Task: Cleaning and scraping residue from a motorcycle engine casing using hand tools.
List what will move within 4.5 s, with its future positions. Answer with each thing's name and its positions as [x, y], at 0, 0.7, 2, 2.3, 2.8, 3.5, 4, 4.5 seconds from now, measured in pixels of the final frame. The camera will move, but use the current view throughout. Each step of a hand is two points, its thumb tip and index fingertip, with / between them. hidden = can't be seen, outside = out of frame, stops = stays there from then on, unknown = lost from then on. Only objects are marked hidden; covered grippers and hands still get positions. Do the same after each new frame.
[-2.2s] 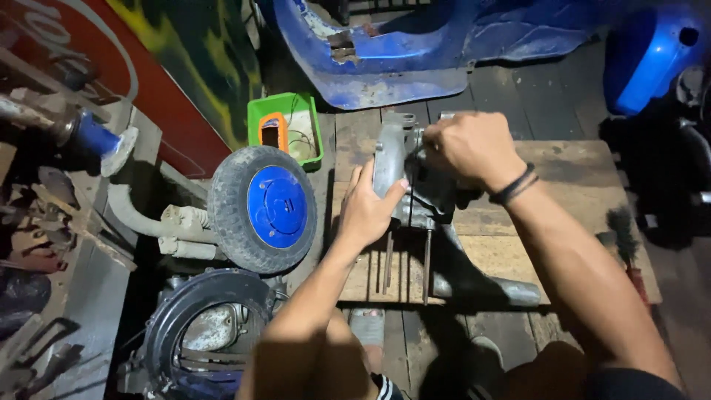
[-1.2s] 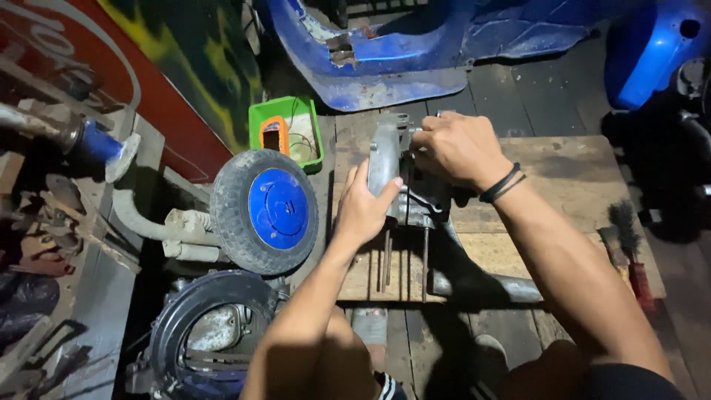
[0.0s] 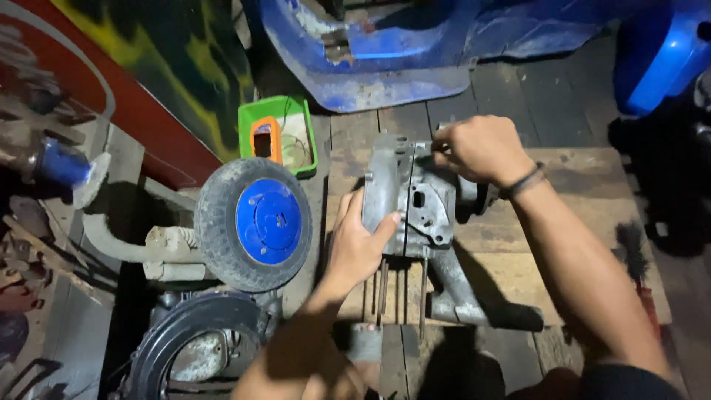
grey metal engine casing: [418, 207] [422, 207] [431, 219] [484, 201] [494, 200] [488, 194] [477, 192] [476, 195]
small metal wire brush: [440, 149] [444, 148] [502, 151] [569, 203] [576, 228] [562, 228] [464, 235] [466, 241]
left hand: [397, 217]/[375, 186] [401, 220]/[378, 189] [397, 199]/[369, 179] [451, 170]/[428, 140] [479, 138]/[455, 117] [466, 128]/[443, 90] [386, 236]/[385, 225] [386, 235]/[388, 224]
right hand: [436, 157]/[449, 152] [441, 153]/[448, 149] [515, 163]/[508, 171] [578, 214]/[570, 219] [583, 236]/[578, 241] [574, 239]/[573, 245] [474, 240]/[472, 238] [483, 238]/[483, 235]

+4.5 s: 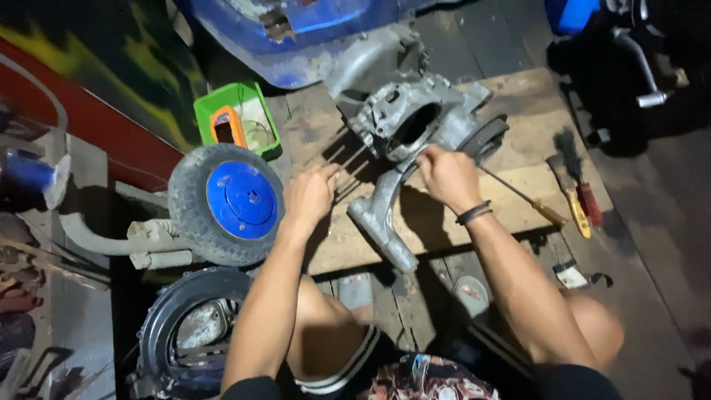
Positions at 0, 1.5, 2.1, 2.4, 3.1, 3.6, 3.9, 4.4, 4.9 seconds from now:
small metal wire brush: [411, 168] [407, 185] [424, 167] [427, 163] [430, 157] [433, 153] [434, 150] hidden hidden
right hand: [424, 161]/[426, 160] [414, 190]/[418, 190] [428, 171]/[433, 168] [431, 170]/[439, 173] [440, 159]/[446, 158] [452, 153]/[456, 153] [450, 150]/[451, 160] [469, 124]/[469, 134] [473, 131]/[475, 144]

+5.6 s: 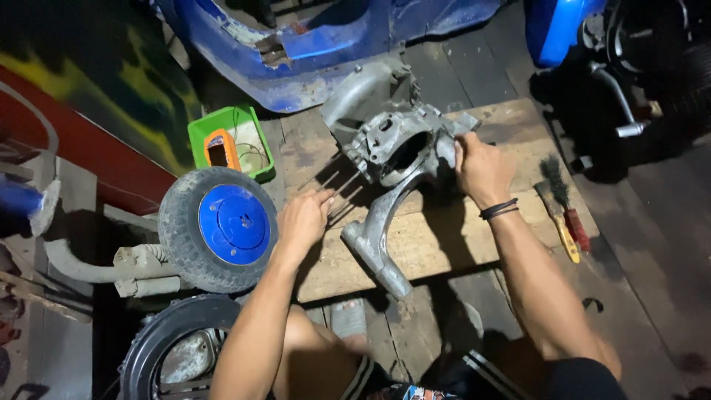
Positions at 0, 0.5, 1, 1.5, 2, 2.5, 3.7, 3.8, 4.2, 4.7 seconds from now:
small metal wire brush: [455, 144] [456, 144] [446, 151] [438, 164] [437, 160] hidden [424, 180] [443, 165] [456, 146] hidden
right hand: [459, 146]/[461, 144] [459, 147]/[458, 141] [450, 160]/[452, 157] [445, 170]/[445, 167] [444, 162]/[444, 162] [450, 161]/[449, 174] [433, 183]/[437, 197] [456, 164]/[453, 170] [457, 148]/[463, 147] [460, 135]/[465, 141]

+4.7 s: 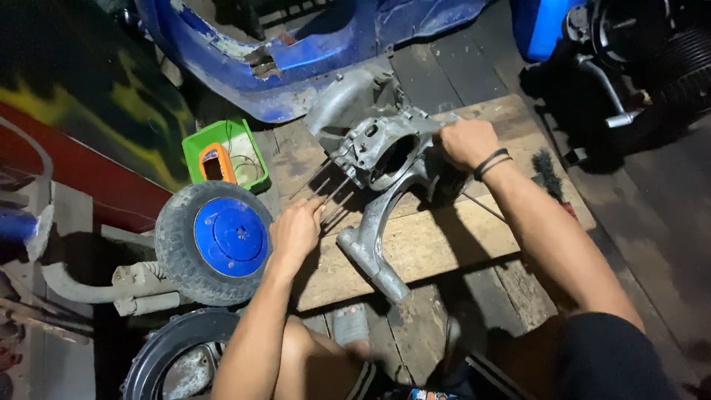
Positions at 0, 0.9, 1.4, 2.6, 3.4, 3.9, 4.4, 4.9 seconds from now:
small metal wire brush: hidden hidden hidden [454, 138] [413, 187] [404, 199] [401, 210] [403, 210]
right hand: [450, 135]/[456, 141] [439, 143]/[453, 142] [459, 130]/[463, 138] [468, 127]/[481, 129] [424, 193]/[429, 191] [416, 206]/[416, 201] [407, 216]/[407, 213] [411, 216]/[413, 213]

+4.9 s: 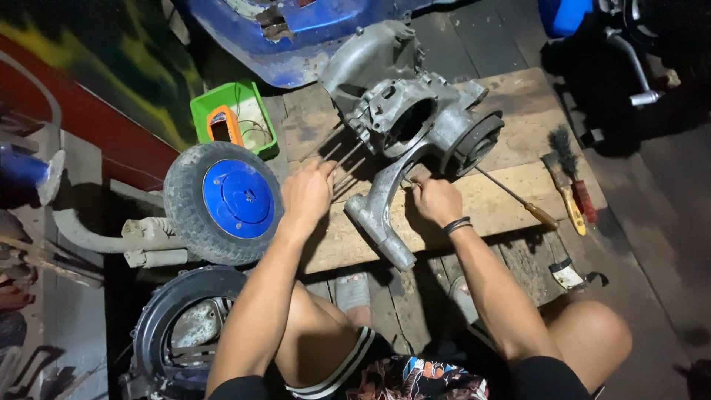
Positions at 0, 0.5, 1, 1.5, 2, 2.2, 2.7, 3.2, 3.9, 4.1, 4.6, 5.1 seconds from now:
small metal wire brush: [409, 182] [408, 179] [407, 178] [415, 169] [397, 206] [411, 180] [402, 184] [421, 172] [422, 168] [409, 194] [413, 184] [404, 202]
left hand: [332, 174]/[335, 167] [362, 228]/[356, 202] [327, 283]/[323, 283] [361, 234]/[362, 225] [366, 224]/[359, 209] [367, 226]/[358, 210] [370, 228]/[358, 215] [372, 228]/[360, 212] stops
right hand: [416, 188]/[418, 186] [418, 185]/[420, 184] [415, 185]/[426, 189] [423, 178]/[426, 174] [407, 212]/[404, 207] [420, 189]/[422, 186] [406, 187]/[406, 185] [425, 182]/[425, 177] [425, 178]/[424, 173] [419, 200]/[416, 196] [425, 196]/[422, 187] [411, 200]/[409, 198]

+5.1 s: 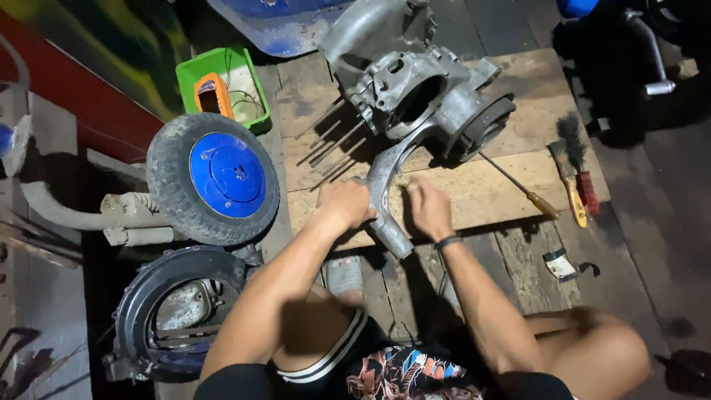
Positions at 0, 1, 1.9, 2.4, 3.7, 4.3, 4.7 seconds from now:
small metal wire brush: [404, 189] [396, 193] [399, 190] [397, 195] [466, 180] stops
long wooden-handled screwdriver: [520, 187] [520, 187] [520, 187] [520, 187] [528, 174] [424, 202] [444, 200]
left hand: [375, 213]/[358, 203] [370, 208]/[357, 200] [367, 213]/[355, 206] [368, 211]/[357, 203] [339, 150]/[340, 139] [337, 145]/[345, 133] [335, 146]/[346, 134]
right hand: [412, 188]/[410, 185] [409, 201]/[405, 192] [416, 198]/[414, 191] [415, 205]/[418, 204] [533, 185]/[538, 184] [434, 211]/[420, 197] [434, 209]/[413, 193]

